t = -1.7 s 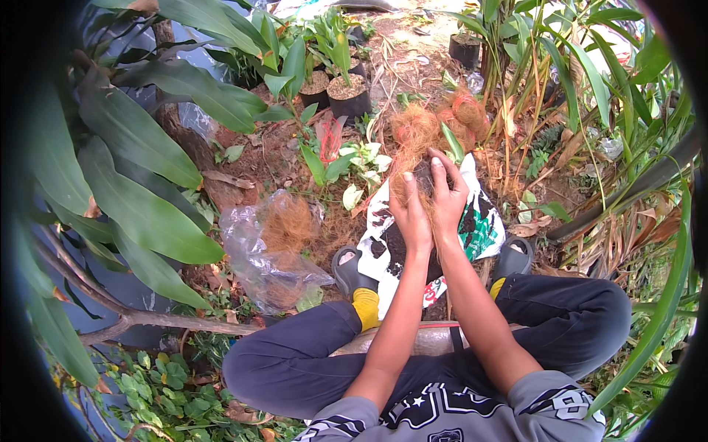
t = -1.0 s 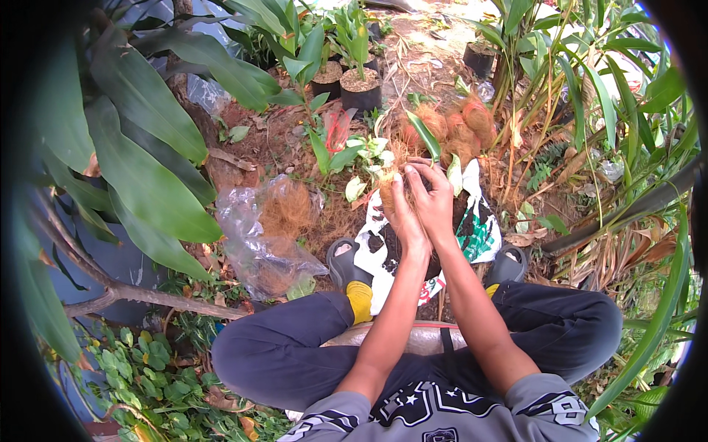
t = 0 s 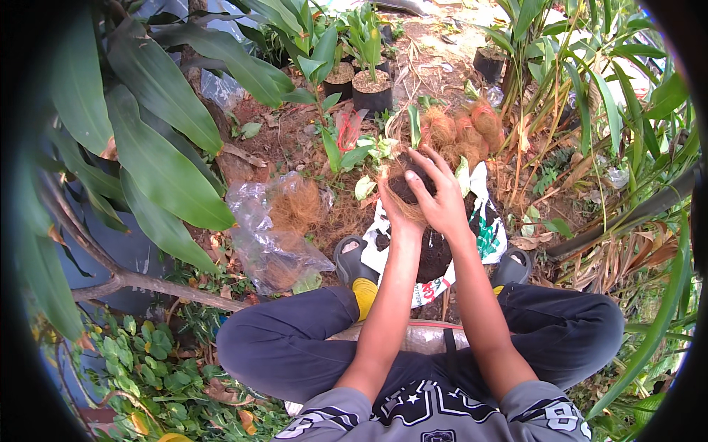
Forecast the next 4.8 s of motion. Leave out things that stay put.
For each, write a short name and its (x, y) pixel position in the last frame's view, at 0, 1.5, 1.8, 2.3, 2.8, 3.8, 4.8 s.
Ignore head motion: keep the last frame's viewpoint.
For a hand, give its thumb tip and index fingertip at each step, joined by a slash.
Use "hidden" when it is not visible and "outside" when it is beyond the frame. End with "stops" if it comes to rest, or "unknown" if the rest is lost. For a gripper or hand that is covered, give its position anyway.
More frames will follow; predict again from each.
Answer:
seedling with fiber-wrapped root ball: (407, 183) (442, 186) (440, 185) (434, 185) (430, 197) (436, 205) (436, 188)
left hand: (379, 178)/(400, 159) (431, 174)/(431, 159) (427, 177)/(432, 166) (407, 160)/(412, 152) (428, 164)/(432, 160) (439, 180)/(440, 173) (431, 171)/(415, 159)
right hand: (411, 177)/(415, 153) (447, 168)/(454, 157) (441, 171)/(444, 158) (444, 168)/(441, 156) (434, 175)/(438, 164) (447, 170)/(451, 151) (452, 170)/(446, 166)

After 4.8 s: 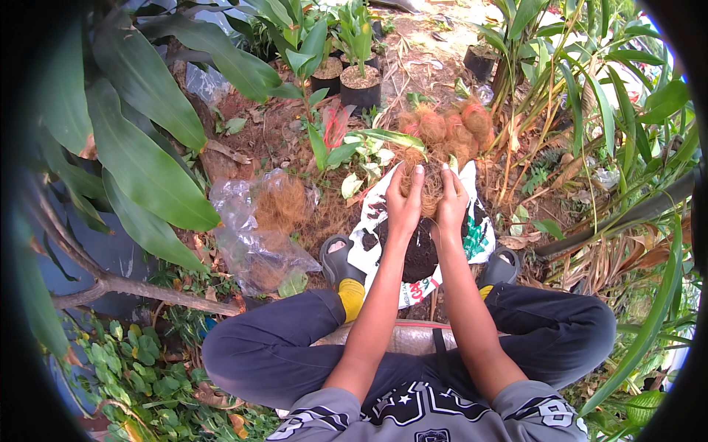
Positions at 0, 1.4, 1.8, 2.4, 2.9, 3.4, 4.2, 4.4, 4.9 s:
seedling with fiber-wrapped root ball: (426, 188) (346, 189) (251, 223) (256, 221) (348, 190) (405, 196) (417, 201) (415, 202) (397, 195)
loose clump of coconut fiber: (282, 199) (282, 199) (288, 196) (321, 188) (421, 189) (443, 195) (425, 200) (419, 200) (404, 196)
left hand: (422, 170)/(405, 157) (318, 176)/(323, 169) (221, 230)/(229, 213) (226, 233)/(232, 218) (319, 177)/(330, 167) (390, 173)/(387, 160) (412, 180)/(404, 168) (408, 178)/(401, 166) (380, 170)/(368, 158)
right hand: (443, 169)/(437, 165) (412, 146)/(393, 139) (301, 214)/(306, 194) (340, 177)/(335, 176) (453, 174)/(439, 166) (455, 181)/(454, 170) (444, 187)/(452, 179) (432, 191)/(432, 180) (428, 191)/(447, 172)

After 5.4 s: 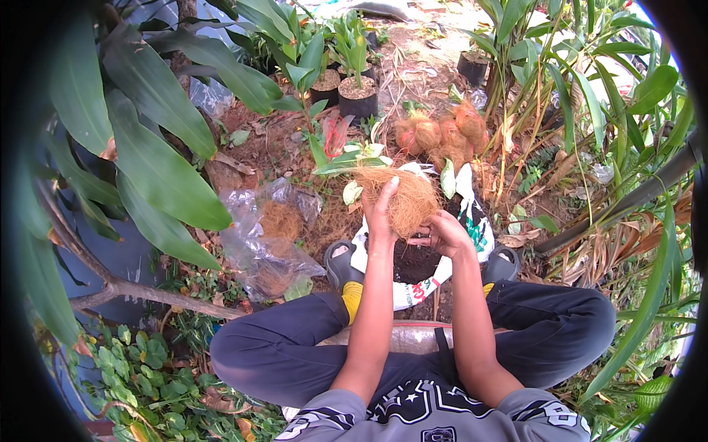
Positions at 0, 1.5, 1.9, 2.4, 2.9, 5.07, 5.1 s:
seedling with fiber-wrapped root ball: (403, 201) (429, 221) (430, 223) (438, 201) (438, 207) (417, 214) (416, 214)
left hand: (393, 182)/(386, 169) (429, 200)/(423, 174) (429, 185)/(421, 175) (451, 223)/(425, 176) (439, 191)/(436, 176) (402, 183)/(416, 179) (402, 183)/(415, 179)
right hand: (422, 214)/(410, 212) (438, 193)/(428, 190) (432, 202)/(427, 194) (460, 184)/(456, 178) (460, 179)/(442, 181) (434, 185)/(430, 177) (434, 185)/(432, 177)

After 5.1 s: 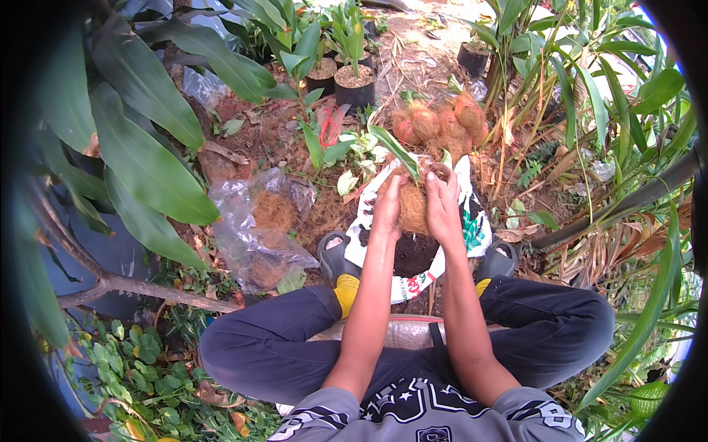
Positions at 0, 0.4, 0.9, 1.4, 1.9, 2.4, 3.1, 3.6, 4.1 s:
seedling with fiber-wrapped root ball: (413, 206) (396, 194) (403, 196) (412, 202) (410, 206) (413, 206) (416, 205) (418, 206) (403, 199)
left hand: (398, 173)/(412, 169) (368, 165)/(378, 161) (380, 168)/(386, 159) (398, 172)/(401, 162) (399, 179)/(401, 170) (397, 179)/(407, 171) (403, 180)/(408, 170) (423, 187)/(417, 172) (386, 178)/(396, 173)
right hand: (432, 177)/(430, 168) (395, 195)/(409, 185) (426, 180)/(434, 165) (429, 176)/(422, 175) (424, 180)/(412, 173) (432, 178)/(428, 172) (431, 174)/(417, 170) (432, 175)/(427, 164) (422, 174)/(414, 161)

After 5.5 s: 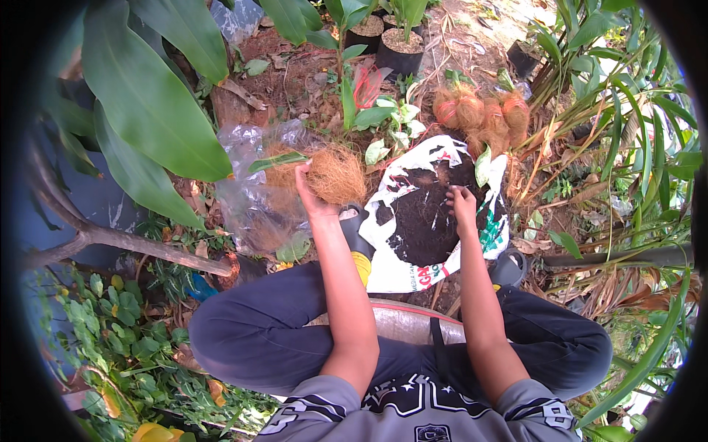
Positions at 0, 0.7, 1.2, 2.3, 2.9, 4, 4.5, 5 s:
seedling with fiber-wrapped root ball: (334, 177) (334, 178) (337, 176) (335, 177) (357, 183) (363, 188) (383, 190) (423, 201)
thin red string: (382, 168) (396, 134) (462, 112) (451, 163) (481, 153) (460, 156) (464, 144) (488, 183)
left hand: (305, 165)/(320, 154) (305, 169)/(317, 159) (308, 166)/(320, 155) (306, 166)/(318, 155) (335, 163)/(348, 155) (343, 166)/(349, 150) (368, 169)/(374, 155) (417, 176)/(427, 163)
right hand: (453, 187)/(450, 187) (410, 118)/(402, 118) (476, 89)/(472, 86) (452, 154)/(450, 158) (489, 160)/(483, 168) (432, 159)/(437, 154) (462, 145)/(456, 143) (461, 177)/(457, 185)

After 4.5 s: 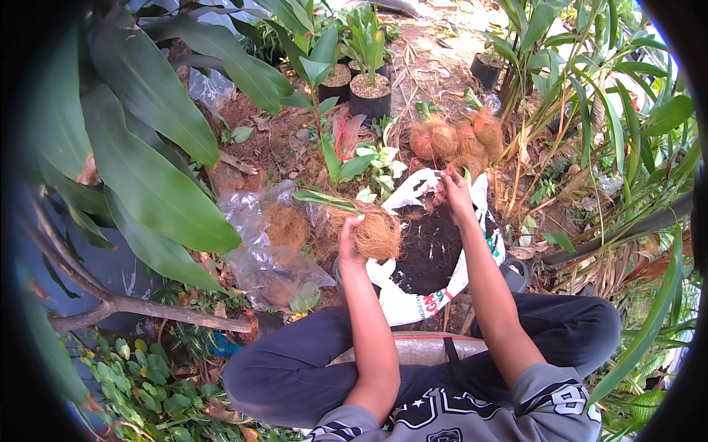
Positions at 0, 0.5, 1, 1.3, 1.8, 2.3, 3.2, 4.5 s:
seedling with fiber-wrapped root ball: (376, 234) (412, 238) (419, 241) (394, 220) (379, 211) (415, 232) (398, 231) (391, 213)
thin red string: (438, 179) (434, 202) (435, 208) (421, 211) (427, 250) (443, 208) (424, 224) (427, 214)
left hand: (359, 218)/(363, 203) (402, 217)/(410, 203) (408, 217)/(416, 204) (379, 200)/(381, 195) (352, 197)/(365, 186) (403, 207)/(406, 202) (382, 204)/(389, 197) (372, 195)/(380, 189)
right hand: (442, 175)/(437, 175) (442, 209)/(441, 216) (443, 214)/(441, 219) (427, 213)/(421, 219) (387, 241)/(396, 251) (448, 198)/(451, 210) (427, 210)/(431, 217) (433, 197)/(431, 208)

